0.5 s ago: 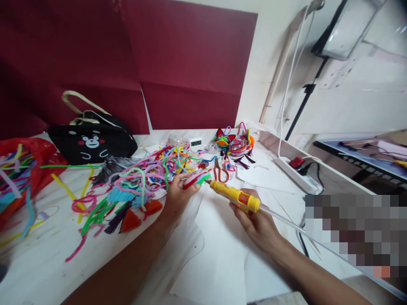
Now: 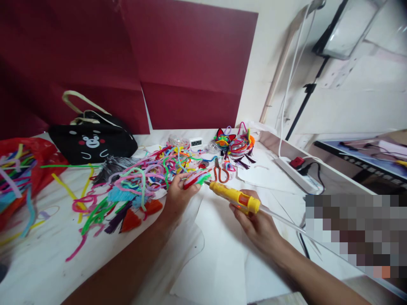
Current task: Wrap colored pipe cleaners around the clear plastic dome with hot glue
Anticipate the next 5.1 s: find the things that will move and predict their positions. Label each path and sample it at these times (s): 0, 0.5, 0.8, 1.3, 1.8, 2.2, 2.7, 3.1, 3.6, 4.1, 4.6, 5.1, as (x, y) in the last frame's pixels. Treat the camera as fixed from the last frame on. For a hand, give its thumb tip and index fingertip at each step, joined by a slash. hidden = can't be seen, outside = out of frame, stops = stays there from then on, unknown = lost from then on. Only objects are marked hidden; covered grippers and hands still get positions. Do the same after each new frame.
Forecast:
clear plastic dome wrapped with pipe cleaners: (196, 179) (197, 179) (197, 180) (176, 169) (146, 159) (141, 159) (149, 158) (163, 161) (176, 166) (196, 181) (202, 194) (207, 204)
yellow hot glue gun: (238, 197) (239, 197) (242, 194) (222, 210) (228, 212) stops
green pipe cleaner: hidden hidden hidden hidden hidden (169, 171) (186, 130) (204, 135) (217, 138) (207, 157) (182, 170) (187, 173)
left hand: (200, 183)/(191, 175) (201, 183)/(192, 175) (201, 184)/(192, 176) (181, 172)/(171, 165) (151, 160)/(137, 157) (146, 161)/(133, 159) (151, 162)/(140, 159) (164, 166)/(156, 159) (177, 171)/(169, 163) (181, 184)/(191, 168) (188, 194)/(203, 184) (193, 207)/(209, 195)
right hand: (235, 210)/(233, 201) (236, 209)/(233, 200) (236, 204)/(236, 200) (225, 218)/(229, 213) (218, 199)/(215, 196) (163, 178)/(169, 180) (181, 138)/(185, 143) (206, 148)/(208, 144) (221, 146)/(225, 139) (211, 167)/(214, 168) (212, 182)/(204, 181) (191, 167)/(185, 166)

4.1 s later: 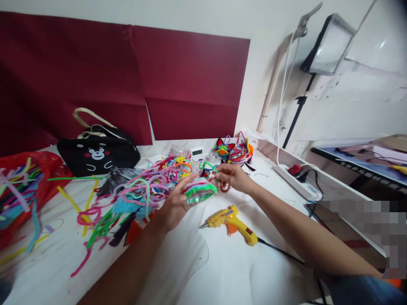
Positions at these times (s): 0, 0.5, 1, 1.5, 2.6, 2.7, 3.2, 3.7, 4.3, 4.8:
clear plastic dome wrapped with pipe cleaners: (200, 191) (206, 204) (212, 214) (212, 214) (210, 209) (209, 208) (209, 211) (213, 222) stops
green pipe cleaner: (209, 168) (186, 180) (190, 183) (190, 184) (212, 175) (211, 175) (210, 186) (228, 185) (219, 179) (223, 191)
left hand: (187, 195)/(195, 178) (194, 204)/(207, 194) (199, 217)/(213, 205) (200, 219)/(216, 203) (192, 216)/(207, 198) (191, 214)/(207, 198) (191, 213)/(207, 197) (196, 229)/(218, 206) (195, 218)/(214, 199) (198, 222)/(218, 206)
right hand: (214, 177)/(216, 177) (215, 192)/(207, 191) (194, 177)/(189, 176) (196, 178)/(192, 178) (221, 160)/(219, 162) (219, 161)/(217, 162) (211, 191)/(207, 192) (218, 172)/(222, 172) (224, 172)/(219, 168) (225, 182)/(229, 183)

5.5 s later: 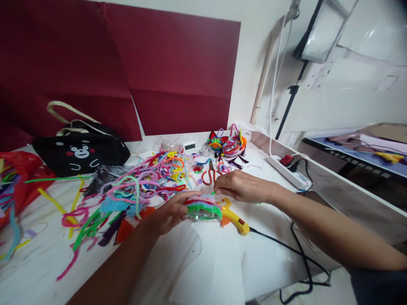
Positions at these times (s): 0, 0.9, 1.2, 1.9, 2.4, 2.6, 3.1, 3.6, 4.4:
clear plastic dome wrapped with pipe cleaners: (203, 208) (196, 195) (196, 190) stops
green pipe cleaner: (214, 192) (216, 181) (219, 178) (211, 197) (208, 195) (208, 194) (208, 194) (209, 191) (212, 182)
left hand: (188, 213)/(205, 198) (182, 196)/(197, 184) (187, 192)/(197, 180) (197, 191)/(194, 174) (200, 194)/(194, 174) (201, 195)/(194, 174) (201, 198)/(195, 175) (200, 195)/(194, 174) (200, 195)/(194, 175)
right hand: (218, 192)/(217, 198) (220, 181)/(218, 188) (224, 181)/(220, 184) (214, 197)/(217, 205) (210, 195)/(215, 205) (213, 197)/(217, 205) (215, 197)/(218, 204) (209, 197)/(220, 203) (220, 186)/(215, 185)

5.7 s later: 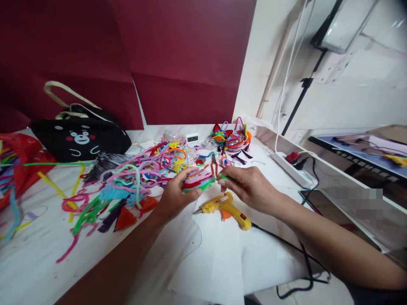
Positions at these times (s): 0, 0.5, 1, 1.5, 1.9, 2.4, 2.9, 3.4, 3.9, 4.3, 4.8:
green pipe cleaner: (223, 177) (247, 188) (240, 188) (215, 188) (216, 188) (217, 194) (214, 190) (241, 197) (236, 196) (236, 199) (212, 186)
right hand: (220, 184)/(220, 187) (236, 168)/(227, 167) (232, 178)/(232, 181) (223, 189)/(218, 194) (220, 191)/(217, 188) (219, 197)/(214, 184) (219, 196)/(215, 183) (218, 192)/(212, 178) (216, 191)/(214, 174) (212, 190)/(214, 174) (212, 188)/(208, 191)

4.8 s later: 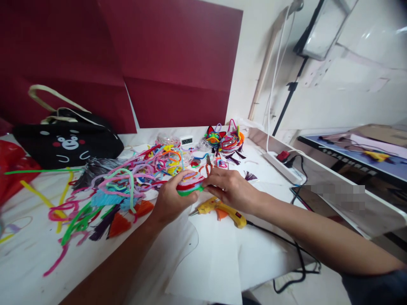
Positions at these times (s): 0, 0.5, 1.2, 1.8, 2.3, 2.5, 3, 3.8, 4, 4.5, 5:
clear plastic dome wrapped with pipe cleaners: (190, 183) (190, 183) (190, 181) (194, 181) (198, 185) (202, 188) (204, 190) (207, 192) (205, 191) (183, 176) (168, 170)
green pipe cleaner: (207, 186) (212, 185) (202, 183) (206, 183) (212, 184) (217, 187) (219, 191) (222, 193) (221, 191) (219, 161) (197, 144)
left hand: (196, 191)/(193, 172) (196, 191)/(192, 171) (195, 187)/(192, 171) (196, 187)/(195, 171) (195, 189)/(198, 175) (198, 191)/(201, 177) (203, 197)/(203, 180) (201, 199)/(206, 180) (197, 195)/(202, 178) (177, 175)/(178, 168) (162, 168)/(160, 167)
right hand: (207, 188)/(203, 192) (207, 189)/(205, 192) (205, 188)/(207, 186) (208, 188)/(213, 183) (216, 190)/(219, 185) (220, 193)/(222, 188) (222, 201)/(223, 191) (226, 201)/(227, 189) (224, 198)/(225, 189) (231, 173)/(233, 172) (229, 222)/(234, 211)

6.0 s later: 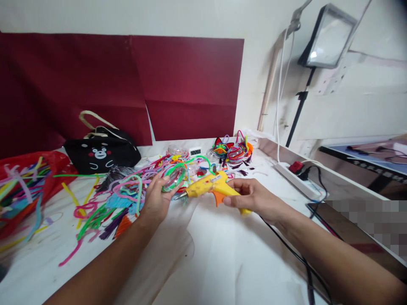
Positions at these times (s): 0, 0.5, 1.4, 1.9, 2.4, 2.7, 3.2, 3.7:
clear plastic dome wrapped with pipe cleaners: hidden hidden (171, 177) (172, 178) (179, 181) (183, 183) stops
yellow hot glue gun: (216, 185) (215, 199) (215, 201) (215, 200) (217, 194) (219, 191) (222, 191) (223, 190)
green pipe cleaner: hidden hidden (198, 157) (199, 158) (208, 164) (212, 166) stops
right hand: (223, 203)/(227, 198) (216, 220)/(213, 216) (212, 218)/(208, 215) (211, 214)/(208, 213) (214, 208)/(211, 208) (214, 205)/(213, 205) (215, 203)/(215, 201) (215, 203)/(218, 205)

